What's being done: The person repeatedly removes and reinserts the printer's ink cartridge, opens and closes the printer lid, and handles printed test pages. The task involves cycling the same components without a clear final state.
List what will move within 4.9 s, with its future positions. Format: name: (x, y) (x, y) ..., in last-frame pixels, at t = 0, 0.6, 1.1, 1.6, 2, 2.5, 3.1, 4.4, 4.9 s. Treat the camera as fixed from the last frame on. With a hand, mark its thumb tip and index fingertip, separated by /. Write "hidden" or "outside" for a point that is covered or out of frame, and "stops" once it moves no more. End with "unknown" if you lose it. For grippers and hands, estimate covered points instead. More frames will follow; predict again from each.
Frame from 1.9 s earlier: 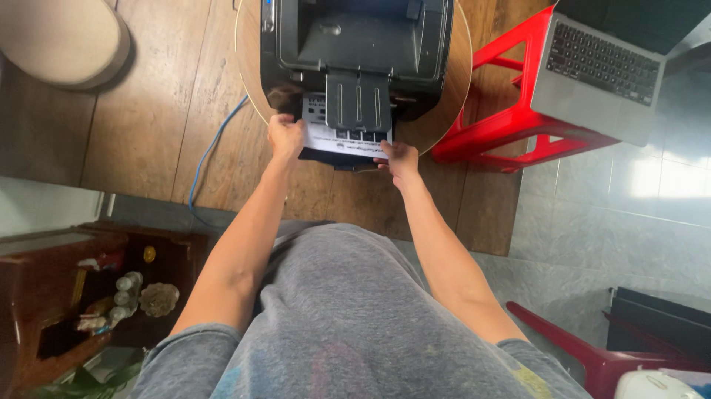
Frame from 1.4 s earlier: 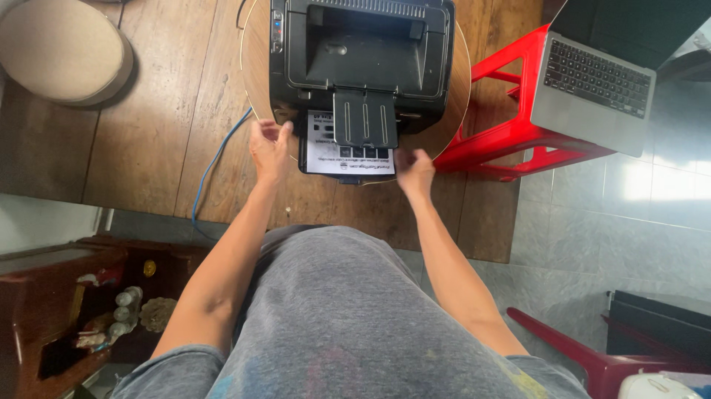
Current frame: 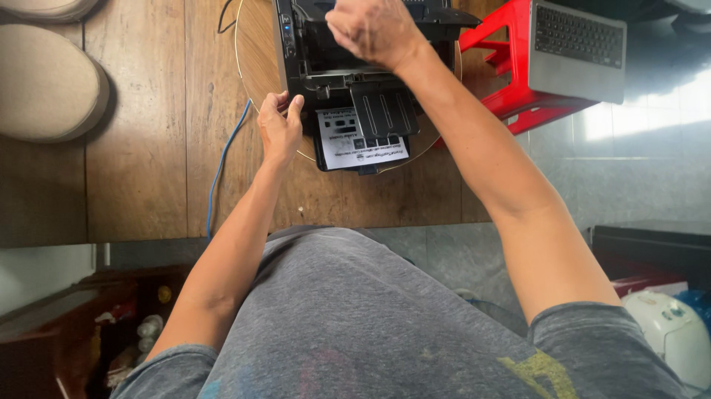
black printer lid: (383, 22) (383, 7) outside stops
black toner cartridge: hidden (376, 42) (376, 42) (376, 42) (377, 41) (370, 44) (390, 45) (446, 139) (458, 111)

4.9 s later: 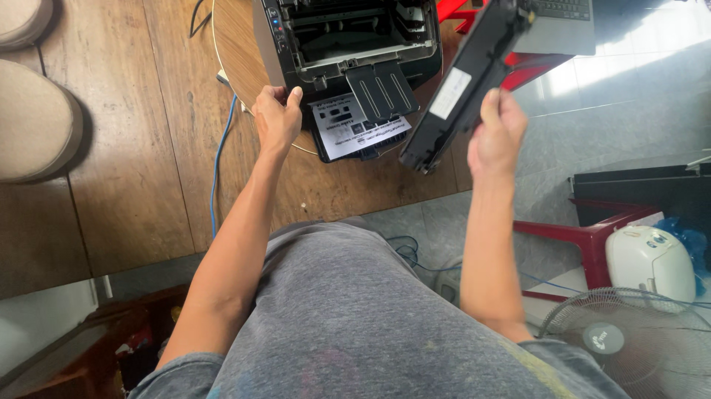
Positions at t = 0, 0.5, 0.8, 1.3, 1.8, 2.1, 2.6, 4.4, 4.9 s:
black printer lid: outside outside outside outside outside outside outside hidden (356, 8)
black toner cartridge: (464, 85) (380, 33) (358, 38) (362, 36) (361, 39) (359, 36) (357, 30) (361, 32) hidden
left hand: (296, 88)/(285, 92) (291, 88)/(277, 88) (290, 90)/(273, 86) stops
right hand: (490, 91)/(479, 86) (390, 32)/(391, 24) (367, 37)/(369, 29) (364, 41)/(367, 37) (362, 48)/(363, 44) (349, 47)/(352, 44) (348, 34)/(345, 32) unknown

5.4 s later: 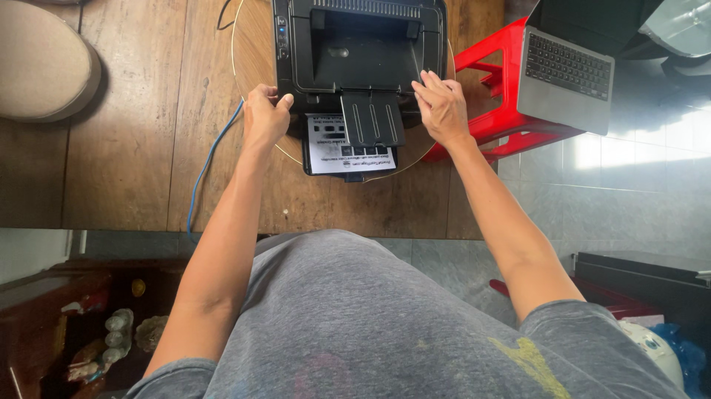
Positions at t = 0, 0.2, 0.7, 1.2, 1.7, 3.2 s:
left hand: (288, 96)/(274, 90) (288, 96)/(274, 90) (264, 117)/(275, 117) (245, 130)/(282, 123) (253, 126)/(286, 122) (292, 122)/(304, 126)
right hand: (418, 96)/(415, 83) (412, 101)/(412, 85) (425, 101)/(428, 84) (390, 193)/(389, 193) (386, 185)/(386, 184) (464, 195)/(453, 186)

